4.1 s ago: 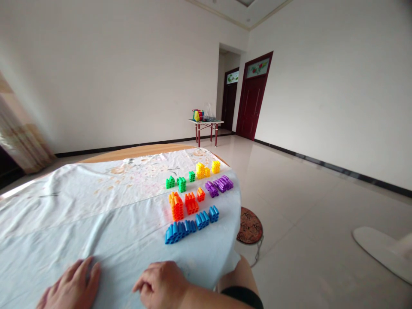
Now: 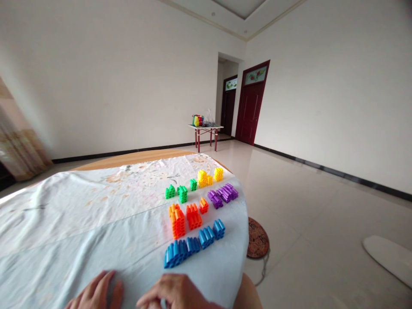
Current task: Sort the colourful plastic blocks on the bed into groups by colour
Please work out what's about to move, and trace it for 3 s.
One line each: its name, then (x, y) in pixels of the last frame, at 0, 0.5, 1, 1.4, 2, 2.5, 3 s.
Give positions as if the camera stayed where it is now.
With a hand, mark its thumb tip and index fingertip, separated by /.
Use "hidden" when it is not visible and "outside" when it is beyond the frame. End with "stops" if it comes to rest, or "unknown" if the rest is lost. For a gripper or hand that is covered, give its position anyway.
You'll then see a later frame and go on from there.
purple plastic blocks: (223, 196) (220, 196) (188, 208) (183, 214) (127, 226) stops
orange plastic blocks: (185, 219) (185, 219) (179, 223) (159, 236) (163, 229) (113, 257) (102, 262)
blue plastic blocks: (194, 244) (194, 244) (194, 244) (194, 244) (177, 252) (143, 275) (154, 269)
right hand: (152, 302)/(136, 307) (225, 185)/(228, 183) (187, 196)/(188, 194) (140, 212)/(143, 203) (178, 229)/(183, 213) (140, 236)/(145, 219) (163, 292)/(165, 239)

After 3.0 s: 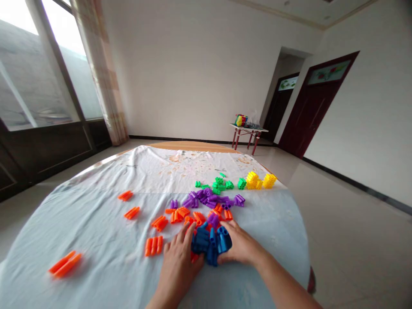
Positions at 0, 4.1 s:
blue plastic blocks: (211, 242) (128, 221)
right hand: (219, 265)/(219, 222) (209, 165)/(209, 164)

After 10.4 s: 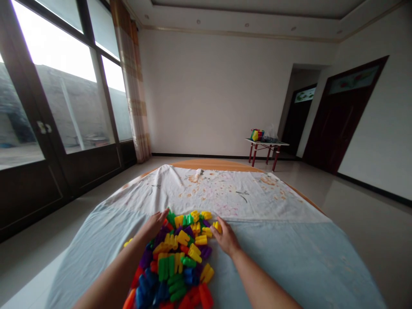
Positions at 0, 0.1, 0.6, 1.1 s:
pile of mixed-colour blocks: (175, 256) (173, 259) stops
left hand: (166, 210)/(168, 216) (164, 210)/(167, 214) (124, 264)/(130, 254) (134, 268)/(142, 250)
right hand: (211, 227)/(214, 218) (211, 227)/(214, 217) (190, 216)/(193, 212) outside/(176, 287)

